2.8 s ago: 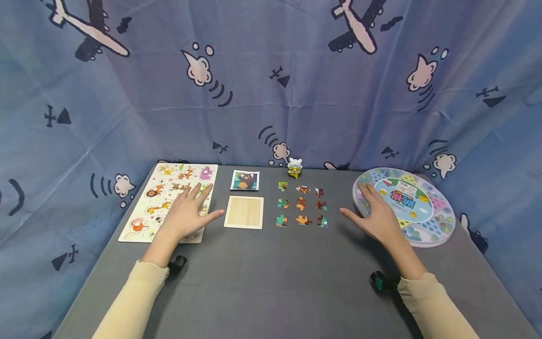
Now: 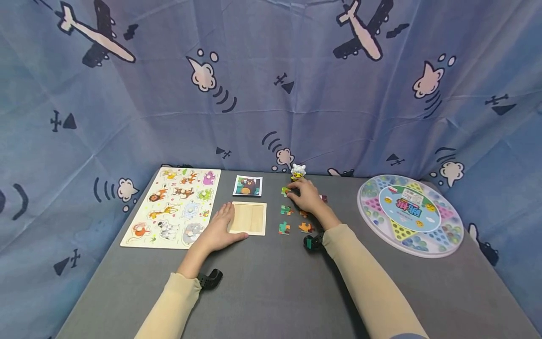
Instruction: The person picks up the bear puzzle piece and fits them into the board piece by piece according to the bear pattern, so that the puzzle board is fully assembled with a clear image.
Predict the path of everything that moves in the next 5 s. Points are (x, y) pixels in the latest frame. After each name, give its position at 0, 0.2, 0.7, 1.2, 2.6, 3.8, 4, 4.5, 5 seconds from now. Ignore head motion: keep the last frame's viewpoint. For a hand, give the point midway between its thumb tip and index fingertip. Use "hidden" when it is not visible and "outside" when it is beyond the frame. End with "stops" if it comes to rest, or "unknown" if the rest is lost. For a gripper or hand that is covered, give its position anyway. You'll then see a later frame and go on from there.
light green corner puzzle piece: (285, 191) (285, 191) (286, 192) (285, 190) (249, 202) (238, 209) stops
right hand: (297, 190) (296, 190) (297, 190) (296, 189) (260, 203) (248, 207) stops

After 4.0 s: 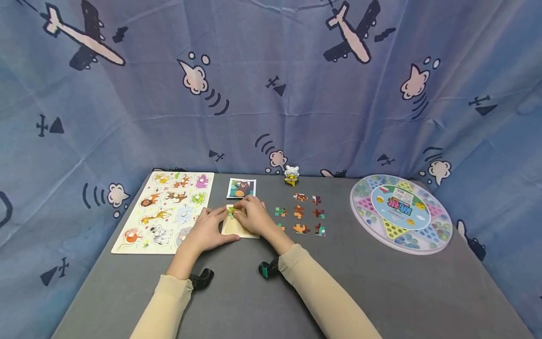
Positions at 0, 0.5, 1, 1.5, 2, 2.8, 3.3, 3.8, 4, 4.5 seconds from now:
brown and white bear-head puzzle piece: (300, 197) (300, 197) (300, 197) (300, 197) (300, 197) (301, 196) (300, 194) (303, 190) (302, 187) (282, 191)
right hand: (242, 210) (243, 209) (243, 209) (261, 197) (308, 187) (311, 196) (312, 194) (315, 190) (313, 188) (294, 191)

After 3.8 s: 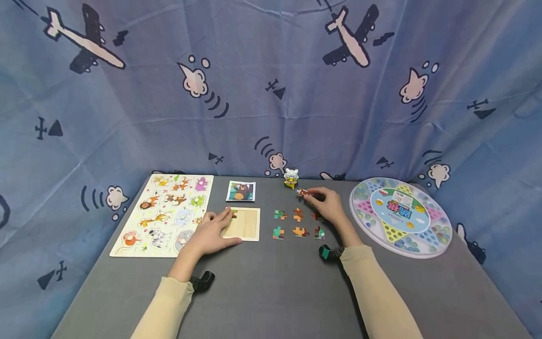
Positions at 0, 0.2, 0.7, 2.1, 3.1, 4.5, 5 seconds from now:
brown and white bear-head puzzle piece: (302, 193) (301, 189) (282, 194) (244, 209) (244, 214) stops
right hand: (315, 193) (313, 191) (293, 194) (255, 209) (253, 214) (252, 213) (265, 205)

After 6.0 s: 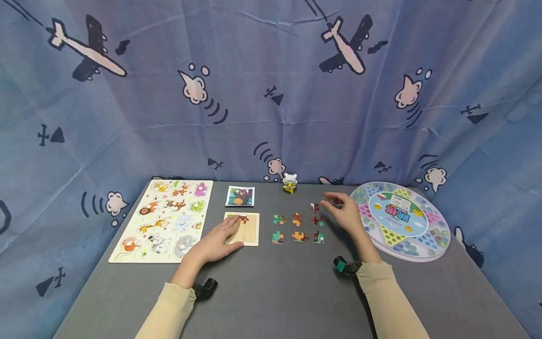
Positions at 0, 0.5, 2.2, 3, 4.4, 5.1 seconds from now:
dark maroon corner puzzle piece: (315, 207) (315, 207) (316, 207) (305, 204) (255, 211) (253, 219)
right hand: (332, 198) (330, 204) (326, 206) (316, 204) (267, 211) (263, 218)

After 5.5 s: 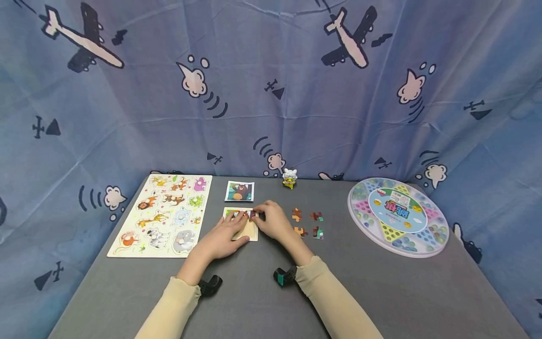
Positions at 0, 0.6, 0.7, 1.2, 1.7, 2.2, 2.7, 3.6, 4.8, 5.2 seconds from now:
teal and green edge puzzle piece: (279, 215) (279, 215) (279, 215) (279, 215) (279, 215) (279, 215) (279, 215) (279, 215) (280, 209) (270, 206)
left hand: (258, 226) (257, 226) (256, 226) (242, 224) (241, 225) unknown
right hand: (262, 214) (261, 214) (261, 214) (261, 215) (277, 202) (295, 207) (291, 212) (290, 215) (290, 209) (280, 207)

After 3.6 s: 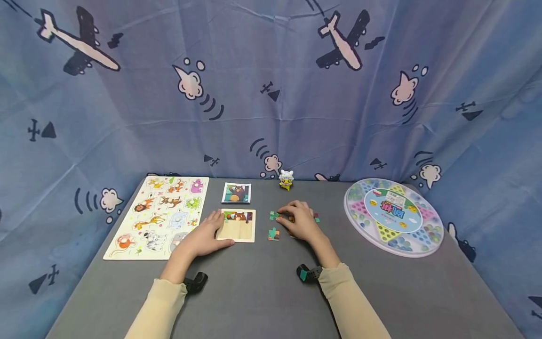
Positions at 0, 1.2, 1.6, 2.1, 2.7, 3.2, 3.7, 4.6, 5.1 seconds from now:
teal and green edge puzzle piece: (275, 216) (277, 210) (266, 208) (233, 219) (228, 223) stops
right hand: (286, 215) (287, 210) (277, 208) (247, 219) (239, 223) stops

